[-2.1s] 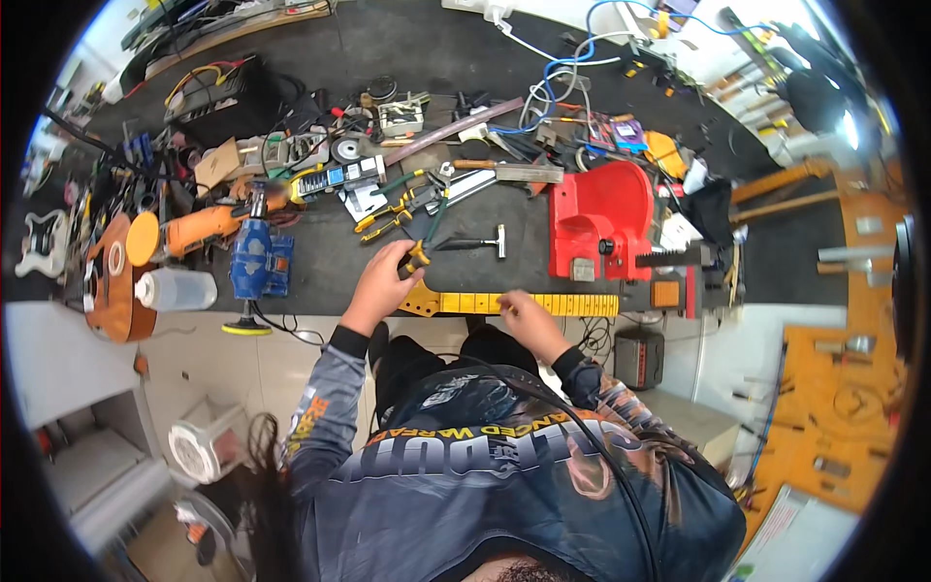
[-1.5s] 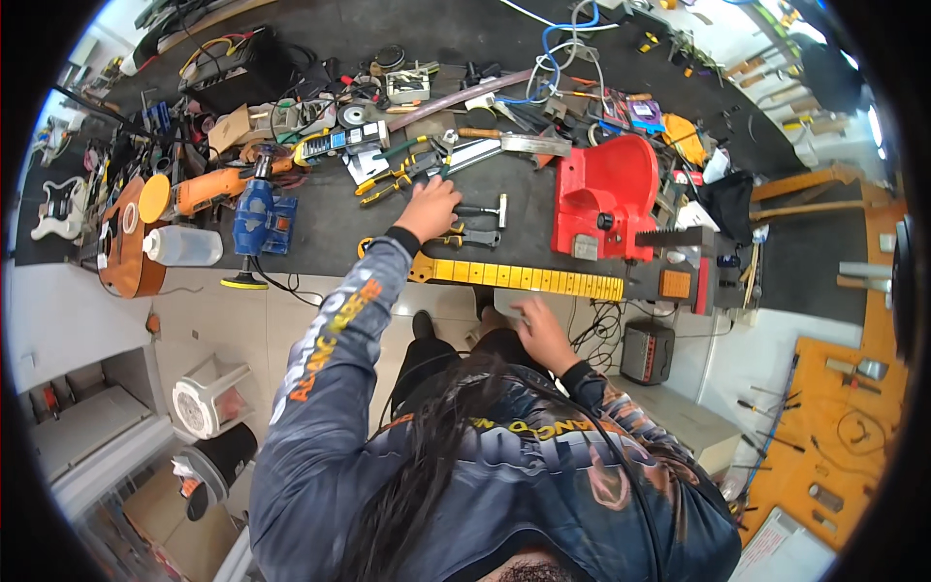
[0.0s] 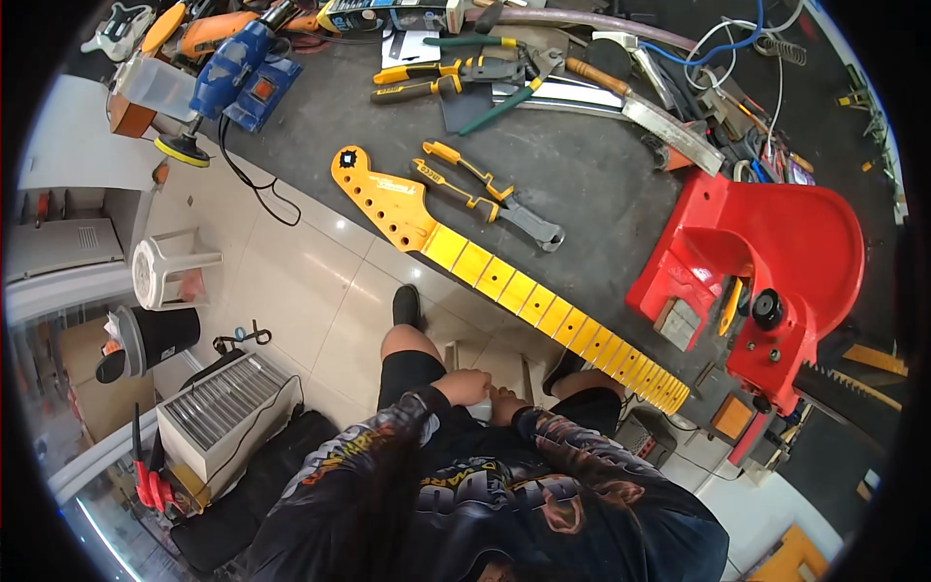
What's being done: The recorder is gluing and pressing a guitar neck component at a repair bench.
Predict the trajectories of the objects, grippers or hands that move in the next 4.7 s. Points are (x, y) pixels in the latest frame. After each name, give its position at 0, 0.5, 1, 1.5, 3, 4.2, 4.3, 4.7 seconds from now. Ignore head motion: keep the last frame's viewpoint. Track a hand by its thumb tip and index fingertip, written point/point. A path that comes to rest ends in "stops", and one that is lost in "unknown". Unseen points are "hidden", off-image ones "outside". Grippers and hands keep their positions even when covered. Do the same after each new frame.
yellow maple guitar neck: (516, 292) (516, 292) (516, 292) (567, 269) (550, 302) (553, 312) (554, 312) (570, 321)
left hand: (489, 387)/(491, 384) (477, 341)/(478, 330) (506, 335)/(511, 329) (450, 229)/(461, 197) (466, 270)/(475, 263) (456, 268)/(467, 269) (456, 267)/(468, 268) (457, 268)/(477, 261)
right hand: (486, 422)/(492, 391) (478, 358)/(484, 345) (521, 339)/(522, 324) (662, 381)/(699, 359) (687, 402)/(713, 396) (685, 404)/(712, 403) stops

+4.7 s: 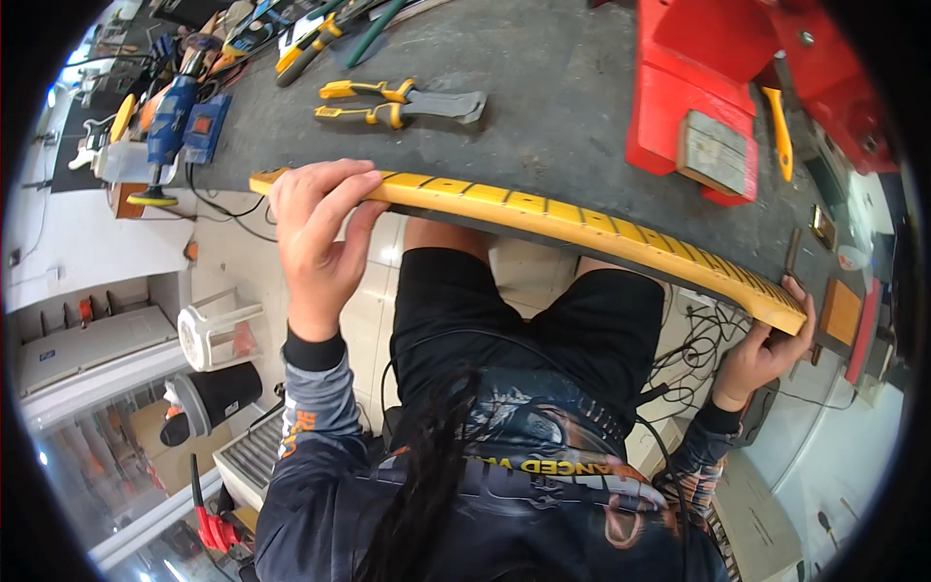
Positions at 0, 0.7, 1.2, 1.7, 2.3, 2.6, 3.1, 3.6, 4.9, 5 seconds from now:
yellow maple guitar neck: (550, 217) (736, 170) (753, 191) (749, 194) (744, 186) (742, 164) (720, 89) (747, 107) (780, 142) (778, 142)
left hand: (378, 201)/(374, 173) (547, 150)/(576, 93) (640, 156)/(658, 105) (658, 163)/(674, 110) (649, 160)/(665, 104) (631, 132)/(652, 78) (586, 64)/(612, 9) (638, 124)/(653, 24) (675, 163)/(696, 54) (676, 164)/(700, 57)
right hand: (772, 305)/(807, 293) (876, 326)/(896, 327) unknown

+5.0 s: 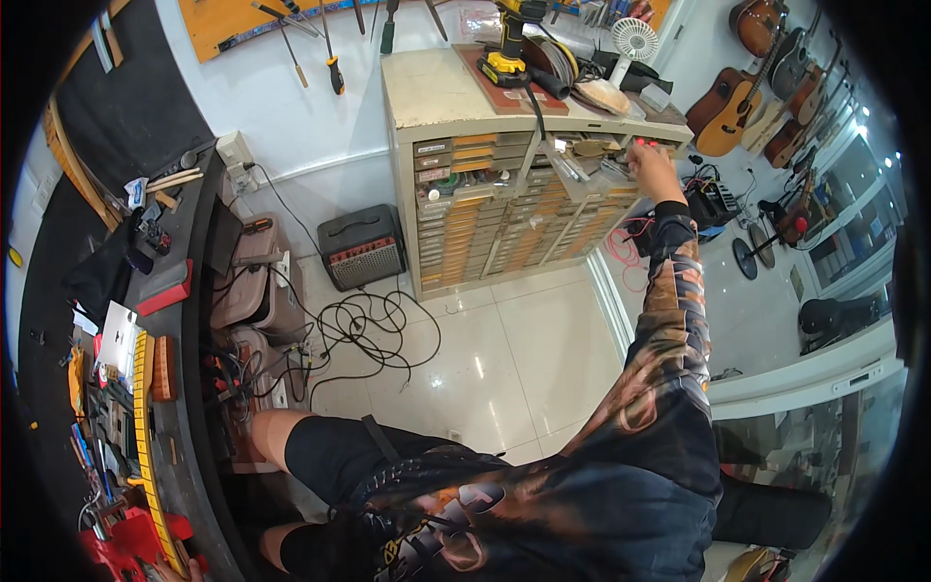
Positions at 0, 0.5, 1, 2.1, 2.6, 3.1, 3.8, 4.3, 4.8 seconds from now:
yellow maple guitar neck: (145, 458) (149, 489) (171, 520) stops
black hex key: hidden (556, 115) (232, 544) hidden (154, 575) (149, 569) (149, 577) stops
steel press lever: hidden hidden hidden (99, 500) (101, 504) (100, 501) (101, 466) hidden hidden
left hand: (192, 556)/(155, 552) outside/(163, 581) (245, 559)/(222, 550) unknown
right hand: (633, 167)/(629, 162) (569, 128)/(562, 127) (214, 549)/(187, 550) (85, 499)/(85, 495) (84, 504)/(85, 498) (85, 502)/(84, 496) (89, 477)/(103, 494) unknown

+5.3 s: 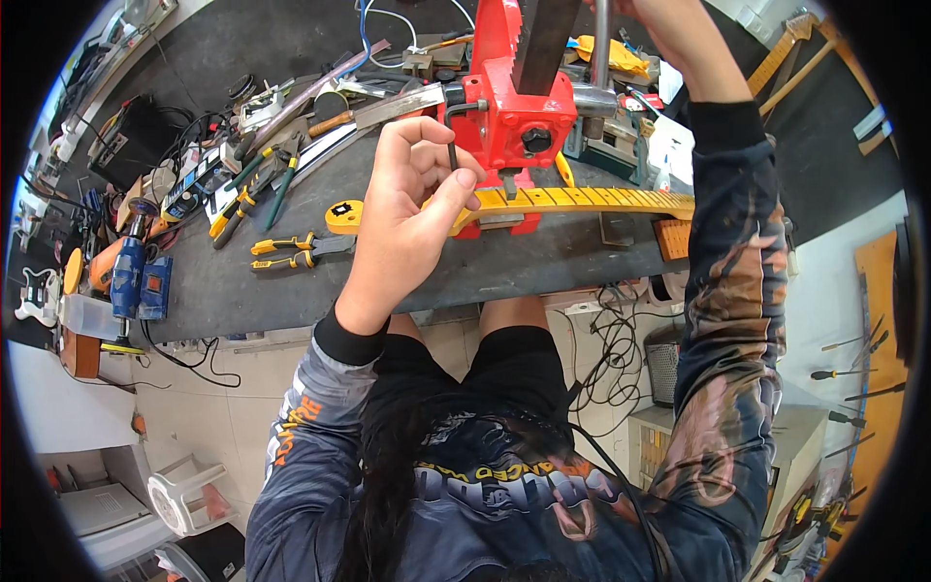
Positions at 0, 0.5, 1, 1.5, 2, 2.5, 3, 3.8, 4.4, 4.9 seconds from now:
yellow maple guitar neck: (527, 199) (527, 199) (527, 199) (527, 199) (527, 199) (527, 199) (527, 199) (530, 197) (511, 286) (477, 288)
black hex key: (451, 141) (453, 149) (412, 93) (439, 73) (443, 63) (456, 98) (439, 93) stops
steel press lever: (601, 47) (590, 57) (591, 62) (591, 61) (588, 56) (589, 59) (585, 59) (585, 59) hidden hidden
left hand: (465, 175)/(449, 135) (461, 194)/(468, 145) (414, 87)/(430, 87) (449, 64)/(448, 81) (461, 57)/(459, 73) (458, 107)/(471, 89) (402, 198)/(404, 153) (460, 240)/(450, 190) (402, 326)/(399, 281) (354, 325)/(341, 289)
right hand: outside outside outside outside outside outside (651, 57)/(639, 45) (587, 217)/(579, 184) (557, 301)/(556, 258) (481, 306)/(477, 269)

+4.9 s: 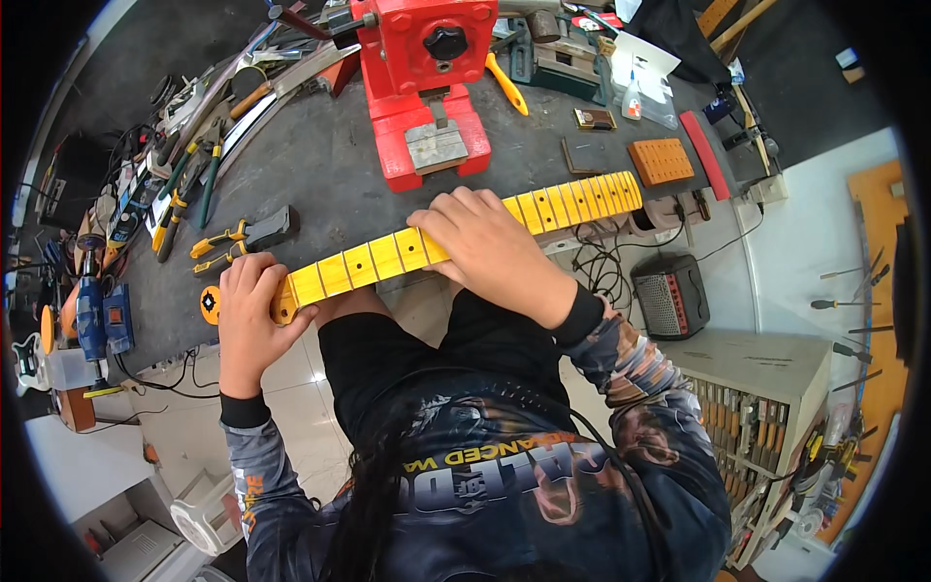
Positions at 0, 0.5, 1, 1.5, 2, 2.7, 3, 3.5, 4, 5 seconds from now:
yellow maple guitar neck: (429, 244) (442, 230) (433, 230) (402, 245) (379, 251) (370, 243) (335, 244) (332, 237) (335, 232) (339, 228)
white glue bottle with blue nozzle: (631, 100) (633, 98) (652, 97) (441, 310) (266, 359) (209, 316) (221, 310) (233, 309) (239, 302) (241, 297)
left hand: (307, 310)/(284, 275) (326, 307)/(298, 240) (334, 305)/(289, 236) (430, 347)/(382, 305) (288, 362)/(259, 348) (211, 341)/(203, 298) (227, 324)/(212, 291) (245, 319)/(221, 290) (252, 306)/(229, 288) (251, 300)/(229, 286)
right hand: (438, 264)/(424, 223) (626, 86)/(645, 80) (644, 94)/(652, 94) (449, 314)/(448, 284) (393, 273)/(377, 222) (392, 250)/(396, 223) (385, 243)/(411, 221) (389, 236)/(406, 214) (394, 229)/(406, 209) (394, 229)/(406, 209)

